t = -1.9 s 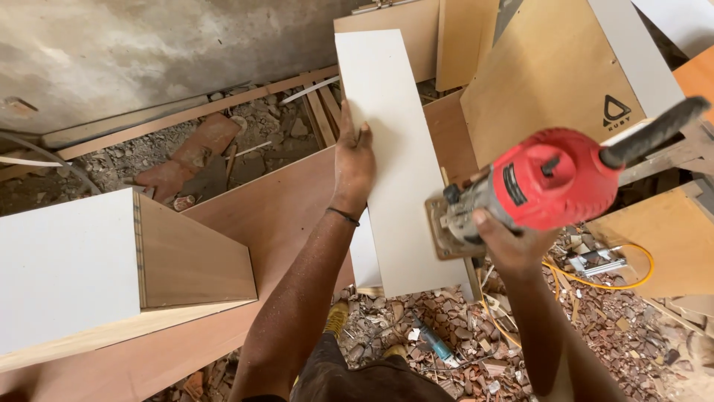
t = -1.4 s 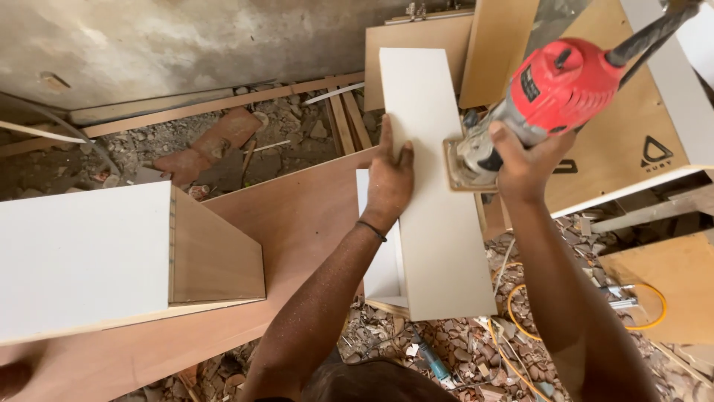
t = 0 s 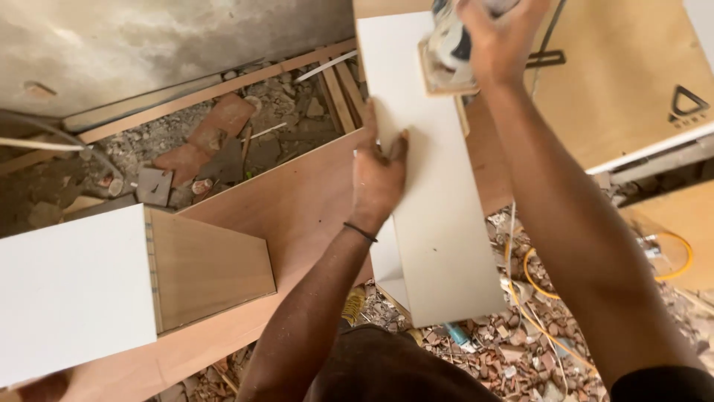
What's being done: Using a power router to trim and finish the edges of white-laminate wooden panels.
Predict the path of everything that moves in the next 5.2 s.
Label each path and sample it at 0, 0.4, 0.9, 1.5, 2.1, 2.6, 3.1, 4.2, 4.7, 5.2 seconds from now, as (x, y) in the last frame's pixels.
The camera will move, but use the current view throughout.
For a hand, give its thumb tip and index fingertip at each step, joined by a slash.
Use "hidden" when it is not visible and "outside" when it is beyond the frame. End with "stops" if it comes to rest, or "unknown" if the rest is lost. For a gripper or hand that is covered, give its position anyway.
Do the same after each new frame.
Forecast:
red power router: (457, 39) (523, 154) outside outside outside outside (669, 369) (668, 208) (688, 221) outside
narrow white-laminate wooden drawer box: (430, 173) (408, 170) (386, 179) (392, 195) (404, 216) (377, 228) (369, 231) (370, 236) (369, 235) (386, 204)
left hand: (405, 136)/(368, 98) (382, 133)/(358, 101) (367, 134)/(352, 101) (399, 131)/(410, 103) (475, 184)/(468, 146) (448, 225)/(441, 190) (449, 224)/(443, 197) (452, 224)/(436, 213) (450, 226)/(433, 220) (443, 233)/(412, 213)
right hand: outside (476, 174)/(502, 146) outside/(541, 390) outside outside outside (594, 360)/(623, 343) (610, 217)/(684, 206) (633, 225)/outside outside

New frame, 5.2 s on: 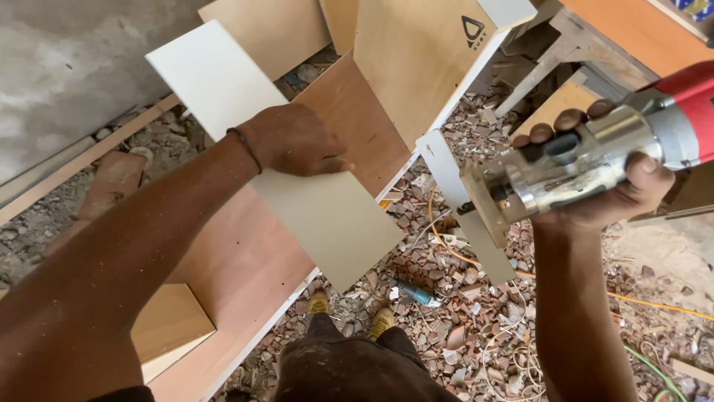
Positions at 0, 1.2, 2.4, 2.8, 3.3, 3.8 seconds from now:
red power router: (608, 151) (483, 219) (285, 19) (275, 4) (291, 44) (501, 278)
narrow white-laminate wooden drawer box: (284, 162) hidden (330, 167) (338, 158) (303, 155) (262, 152)
right hand: (627, 163)/(589, 107) (431, 258)/(438, 192) outside outside (344, 28)/outside (486, 211)/(505, 176)

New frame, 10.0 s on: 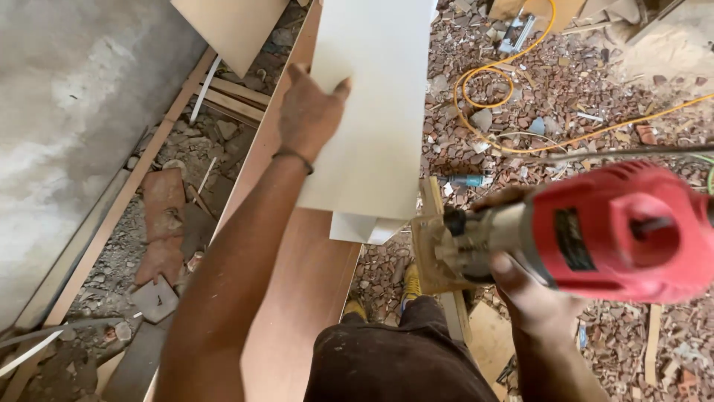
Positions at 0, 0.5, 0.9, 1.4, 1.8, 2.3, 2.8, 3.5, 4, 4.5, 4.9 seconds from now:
red power router: (563, 237) (481, 168) (484, 191) (485, 165) (483, 104) (468, 3) outside outside outside outside outside
wide white-laminate wooden drawer box: (368, 112) (374, 110) (377, 112) (377, 119) (375, 112) (369, 102) (362, 90) (391, 132) (391, 123) (388, 130) (355, 136)
left hand: (346, 82)/(301, 70) (356, 79)/(314, 67) (354, 81)/(313, 52) (353, 81)/(315, 54) (345, 77)/(314, 54) (341, 81)/(305, 57) (339, 85)/(295, 64) (358, 0)/(325, 6) (349, 2)/(316, 2) (345, 5)/(311, 6) (351, 8)/(330, 4)
right hand: (498, 259)/(520, 193) (419, 193)/(468, 160) (420, 206)/(478, 178) (424, 180)/(481, 148) (430, 125)/(487, 101) (436, 9)/outside outside outside outside outside outside

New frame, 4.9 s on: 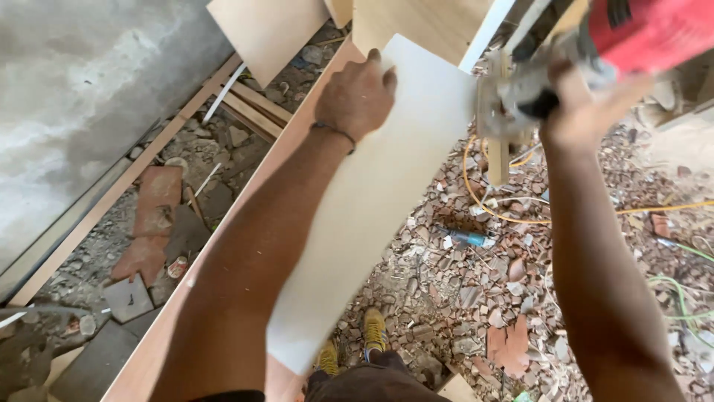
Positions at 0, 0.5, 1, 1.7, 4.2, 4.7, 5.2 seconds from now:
red power router: (580, 61) (676, 293) (599, 326) (578, 239) (530, 390) (493, 382) (468, 329)
wide white-laminate wooden drawer box: (368, 195) (298, 213) (277, 209) (271, 226) hidden hidden (365, 186)
left hand: (392, 69)/(370, 56) (414, 154)/(411, 126) (397, 162)/(380, 137) (395, 149)/(373, 167) unknown
right hand: (566, 60)/(587, 35) (602, 271)/(630, 233) (516, 330)/(549, 276) (512, 255)/(550, 209) (466, 386)/(513, 324) (412, 370)/(468, 307) (390, 318)/(430, 268)

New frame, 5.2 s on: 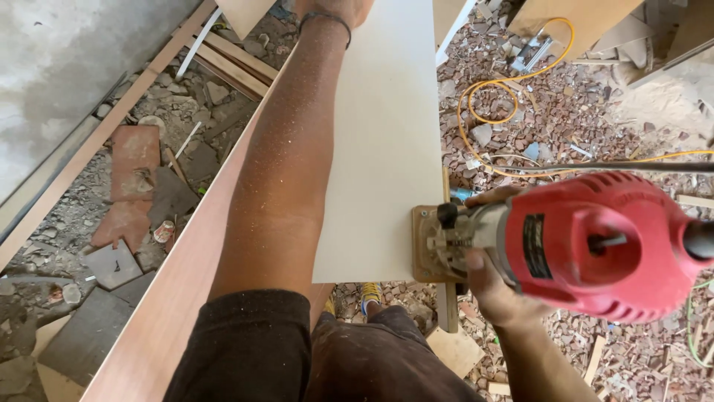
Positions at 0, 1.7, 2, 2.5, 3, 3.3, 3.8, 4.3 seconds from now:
red power router: (558, 243) outside (585, 46) (571, 219) (626, 217) (577, 169) (578, 157) (565, 123)
wide white-laminate wooden drawer box: (377, 140) (370, 165) (346, 151) (272, 142) (269, 155) (271, 146) (270, 147) (261, 151)
left hand: outside (376, 1)/outside (385, 8)/outside (423, 77)/(423, 33) (427, 133)/(426, 79) (393, 83)/(358, 74) (392, 81)/(366, 74) (387, 83)/(367, 82)
right hand: (470, 244)/(507, 191) outside (553, 57)/(593, 25) (544, 225)/(577, 197) (577, 232)/(588, 184) (521, 192)/(578, 142) (517, 173)/(561, 123) (502, 142)/(552, 97)

